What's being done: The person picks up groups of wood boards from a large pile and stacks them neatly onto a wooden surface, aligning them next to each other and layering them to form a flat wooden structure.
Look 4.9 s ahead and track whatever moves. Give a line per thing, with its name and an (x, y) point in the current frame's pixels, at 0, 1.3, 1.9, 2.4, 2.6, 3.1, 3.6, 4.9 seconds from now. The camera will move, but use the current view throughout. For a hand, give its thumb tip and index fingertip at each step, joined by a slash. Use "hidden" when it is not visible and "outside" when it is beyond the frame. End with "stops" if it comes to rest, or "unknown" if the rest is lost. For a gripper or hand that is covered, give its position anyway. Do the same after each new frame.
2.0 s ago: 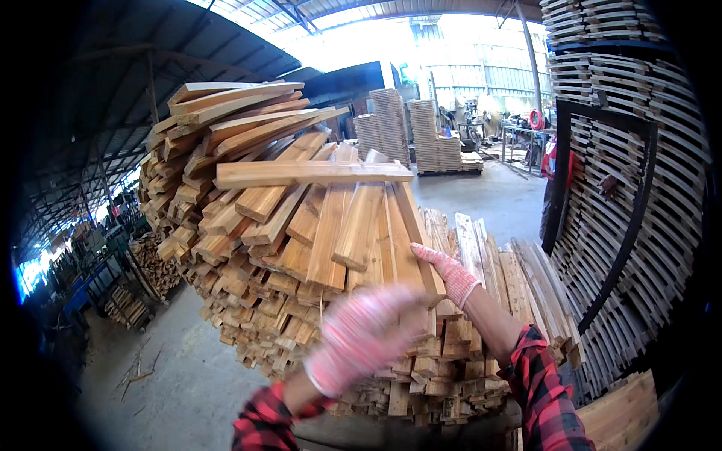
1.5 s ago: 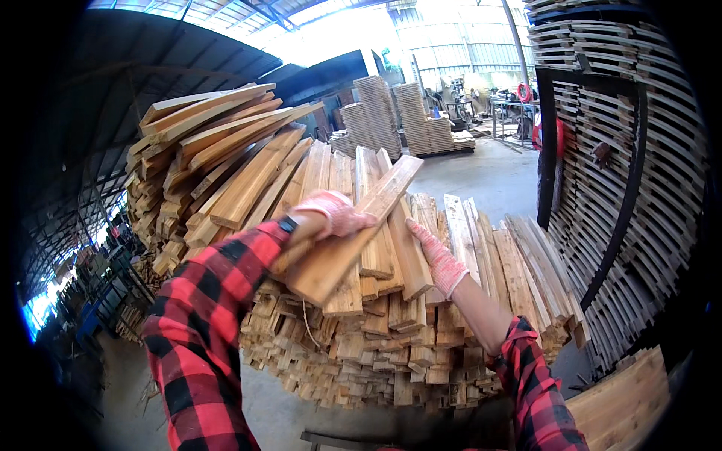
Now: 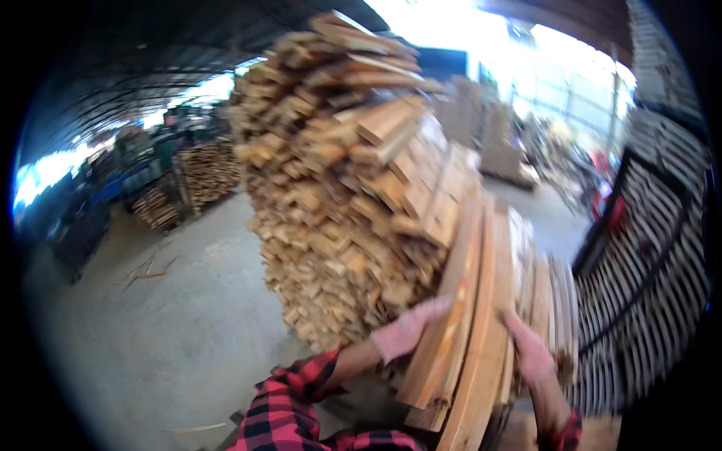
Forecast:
bundle of wooden boards: (465, 316) hidden hidden hidden hidden hidden outside hidden

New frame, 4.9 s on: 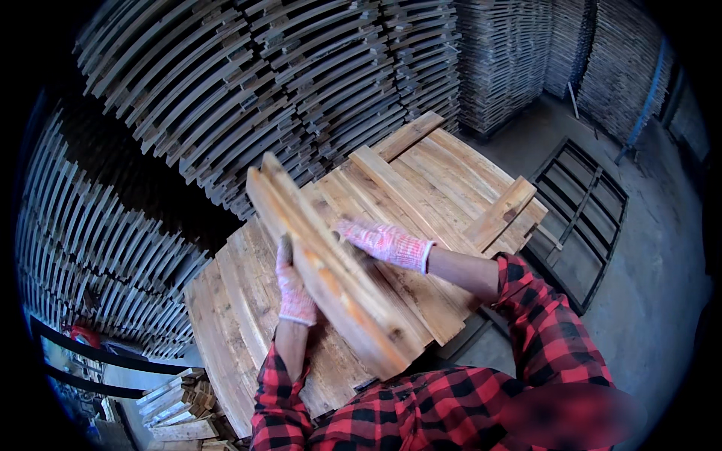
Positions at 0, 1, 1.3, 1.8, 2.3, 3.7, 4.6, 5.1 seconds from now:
bundle of wooden boards: (327, 271) (407, 215) (407, 220) (436, 227) hidden hidden hidden hidden
bundle of narrow wooden slats: hidden hidden hidden outside outside (160, 448) (133, 321) (334, 265)
left hand: (283, 241)/(307, 230) (356, 192)/(378, 189) (364, 191)/(382, 190) (448, 259)/(430, 212) (254, 352)/(225, 337) outside (163, 316)/(165, 291) (271, 224)/(303, 218)
right hand: (352, 229)/(353, 213) (426, 193)/(426, 164) (444, 190)/(446, 175) (473, 177)/(466, 157) unknown

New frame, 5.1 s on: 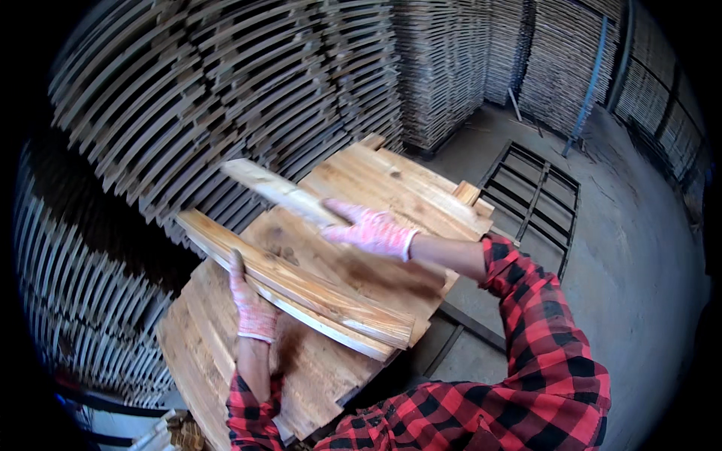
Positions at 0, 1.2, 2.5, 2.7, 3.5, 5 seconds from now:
bundle of narrow wooden slats: (296, 282) (308, 192) (318, 185) (308, 188) stops
thin wooden slat: hidden (181, 276) (197, 290) stops
wooden board: outside outside outside outside hidden (255, 404)
left hand: (233, 251)/(262, 244) (186, 267)/(184, 266) (182, 419)/(164, 432) (197, 449)/outside outside (296, 411)/(263, 375)
right hand: (329, 236)/(330, 201) (345, 202)/(318, 173) (327, 195)/(300, 180) (240, 324)/(206, 306) outside (447, 258)/(411, 233)

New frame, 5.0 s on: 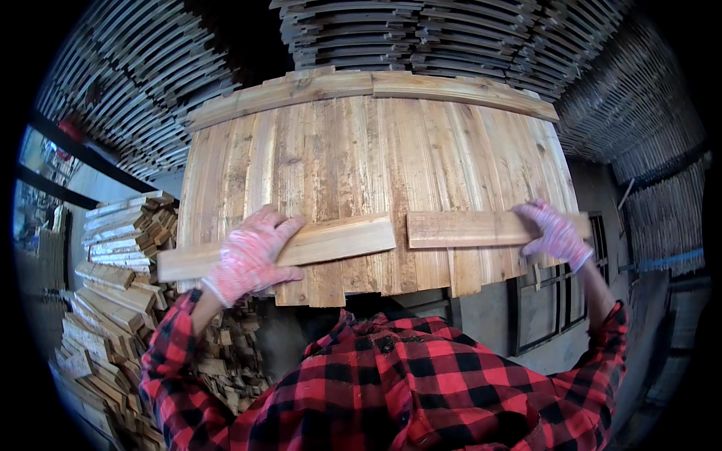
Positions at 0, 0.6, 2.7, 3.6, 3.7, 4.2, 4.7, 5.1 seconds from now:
wooden board: (282, 248) (255, 264) hidden hidden hidden hidden (256, 274) (256, 274)
wooden board: (496, 229) (484, 214) hidden hidden hidden hidden (509, 223) (509, 223)
bundle of wide wooden boards: hidden hidden (81, 362) (144, 381) (134, 372) (47, 267) (164, 50) (299, 128)
left hand: (297, 274)/(294, 215) (321, 267)/(296, 214) (79, 350)/(85, 353) (147, 361)/(149, 343) (153, 341)/(151, 330) (151, 269)/(141, 236) (232, 104)/(205, 59) (264, 68)/(286, 73)
right hand: (530, 250)/(523, 204) (409, 257)/(389, 189) (86, 331)/(82, 329) (149, 330)/(150, 323) (152, 320)/(146, 306) (145, 199)/(131, 180) (267, 102)/(276, 37) (355, 82)/(373, 65)

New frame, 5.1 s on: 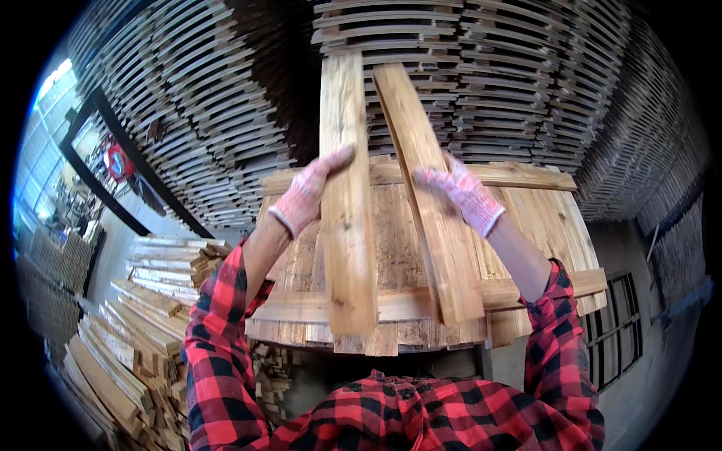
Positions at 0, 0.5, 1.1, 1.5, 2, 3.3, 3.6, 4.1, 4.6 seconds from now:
bundle of wide wooden boards: (389, 203) (387, 242) (327, 247) (312, 249) (309, 257) (279, 242) stops
bundle of wooden boards: hidden hidden hidden hidden hidden (125, 343) (120, 332) (194, 321) (329, 257)
left hand: (349, 152)/(362, 158) (352, 221)/(312, 189) (281, 219)/(252, 193) (278, 219)/(258, 204) (281, 217)/(274, 208) (168, 369)/(176, 358) (150, 372)/(168, 345) (165, 318)/(190, 288) (293, 205)/(322, 221)
right hand: (419, 171)/(428, 156) (425, 231)/(450, 192) (366, 229)/(392, 210) (390, 225)/(404, 199) (351, 233)/(373, 211) (127, 354)/(133, 317) (119, 336)/(134, 312) (214, 356)/(219, 294) (379, 249)/(400, 224)

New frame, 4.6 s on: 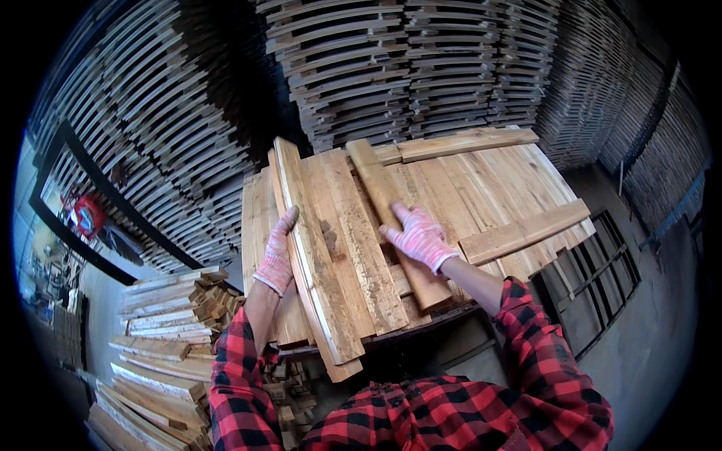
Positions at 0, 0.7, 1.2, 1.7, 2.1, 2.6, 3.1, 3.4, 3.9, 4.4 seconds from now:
bundle of wooden boards: (338, 248) (361, 248) (442, 208) (424, 227) (411, 251) stops
bundle of wooden boards: (143, 434) (143, 434) (143, 434) (143, 434) (143, 434) (143, 434) (131, 391) (136, 407) (175, 383) (242, 149)
left hand: (291, 207)/(320, 217) (325, 182)/(356, 198) (264, 197)/(256, 198) (262, 222)/(272, 231) (232, 258)/(216, 258) outside (182, 378)/(163, 385) (143, 402)/(144, 416) (178, 391)/(179, 376) (257, 213)/(233, 181)
right hand: (382, 230)/(393, 204) (398, 210)/(408, 194) (429, 205)/(440, 183) (432, 211)/(439, 192) (349, 228)/(329, 198) (160, 421)/(148, 388) (151, 372)/(161, 378) (151, 389)/(158, 385) (225, 384)/(198, 327) (280, 212)/(274, 121)

